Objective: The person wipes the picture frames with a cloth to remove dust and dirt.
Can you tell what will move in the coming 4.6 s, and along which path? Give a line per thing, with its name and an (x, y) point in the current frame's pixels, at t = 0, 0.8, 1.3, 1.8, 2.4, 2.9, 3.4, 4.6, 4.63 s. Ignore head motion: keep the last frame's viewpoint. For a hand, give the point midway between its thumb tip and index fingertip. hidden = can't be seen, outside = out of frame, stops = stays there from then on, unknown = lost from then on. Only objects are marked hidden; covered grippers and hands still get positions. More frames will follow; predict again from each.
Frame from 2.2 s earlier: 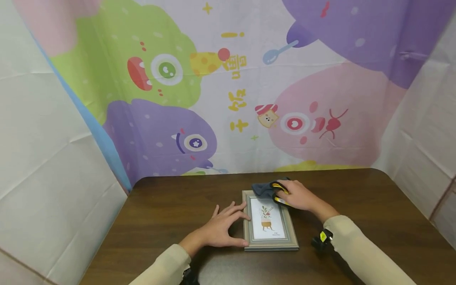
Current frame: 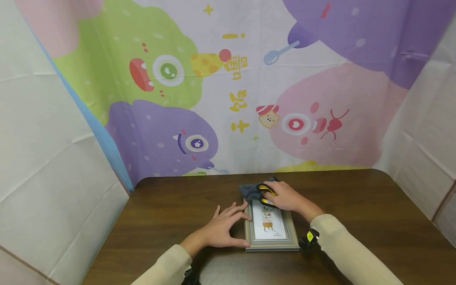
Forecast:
gray and yellow cleaning cloth: (257, 192) (271, 190) (269, 183) (269, 180) (267, 182) (265, 182) (260, 182) (248, 184) (248, 184)
right hand: (258, 191) (272, 188) (271, 180) (270, 175) (269, 176) (266, 177) (260, 177) (249, 178) (249, 178)

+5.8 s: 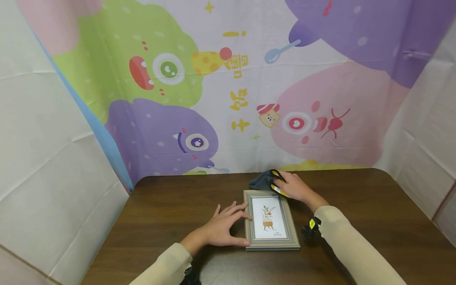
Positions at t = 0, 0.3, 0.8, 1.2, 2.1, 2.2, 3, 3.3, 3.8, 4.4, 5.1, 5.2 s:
gray and yellow cleaning cloth: (266, 180) (262, 181) (253, 182) (246, 182) (258, 181) (262, 180) (260, 169) (255, 168) (254, 179) (255, 179) (258, 180) (259, 180)
right hand: (267, 177) (262, 177) (253, 178) (247, 178) (260, 178) (262, 177) (261, 162) (257, 162) (252, 173) (249, 177) (256, 173) (259, 173)

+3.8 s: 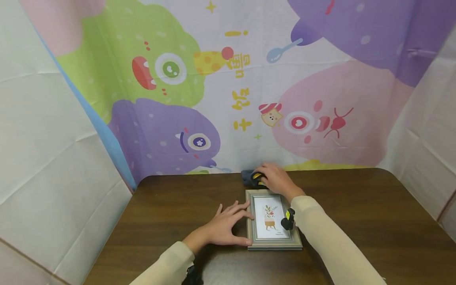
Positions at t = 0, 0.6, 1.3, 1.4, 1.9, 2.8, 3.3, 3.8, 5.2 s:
right hand: (254, 173) (251, 176) (258, 173) (261, 172) (277, 173) (285, 181) (286, 196) (284, 207) (283, 212)

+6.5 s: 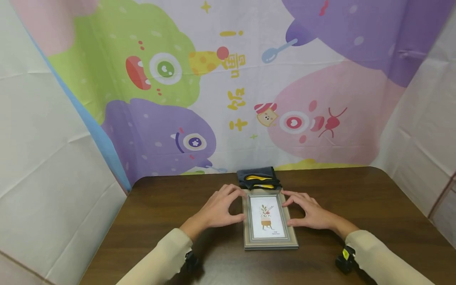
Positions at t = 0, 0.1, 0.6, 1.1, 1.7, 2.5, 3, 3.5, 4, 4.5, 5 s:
gray and yellow cleaning cloth: (258, 178) (258, 178) (258, 178) (258, 178) (260, 179) (262, 179) (263, 178) (262, 178) (257, 176) (246, 174) (242, 172)
left hand: (243, 203) (243, 202) (245, 188) (247, 181) (250, 180) (255, 179) (253, 179) (249, 175) (244, 171) (234, 169) (230, 170)

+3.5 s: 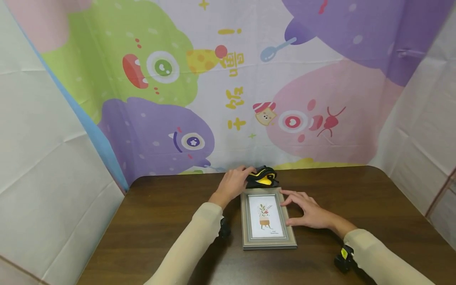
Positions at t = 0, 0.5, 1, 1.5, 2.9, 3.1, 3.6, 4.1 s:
gray and yellow cleaning cloth: (261, 177) (256, 175) (244, 173) (241, 172) (248, 195) (249, 196) (250, 205) (252, 221)
left hand: (248, 174) (243, 171) (233, 169) (228, 169) (237, 198) (237, 199) (237, 210) (239, 226)

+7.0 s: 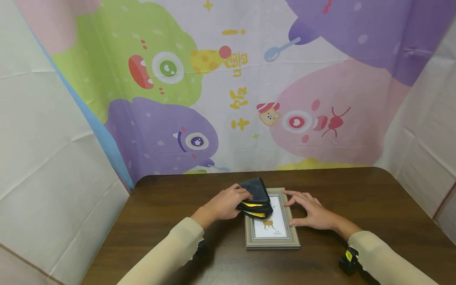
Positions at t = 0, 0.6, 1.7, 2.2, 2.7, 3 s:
gray and yellow cleaning cloth: (254, 199) (256, 205) (259, 229) (259, 229) (257, 217) (255, 208)
left hand: (243, 201) (244, 209) (245, 235) (246, 232) (245, 219) (245, 210)

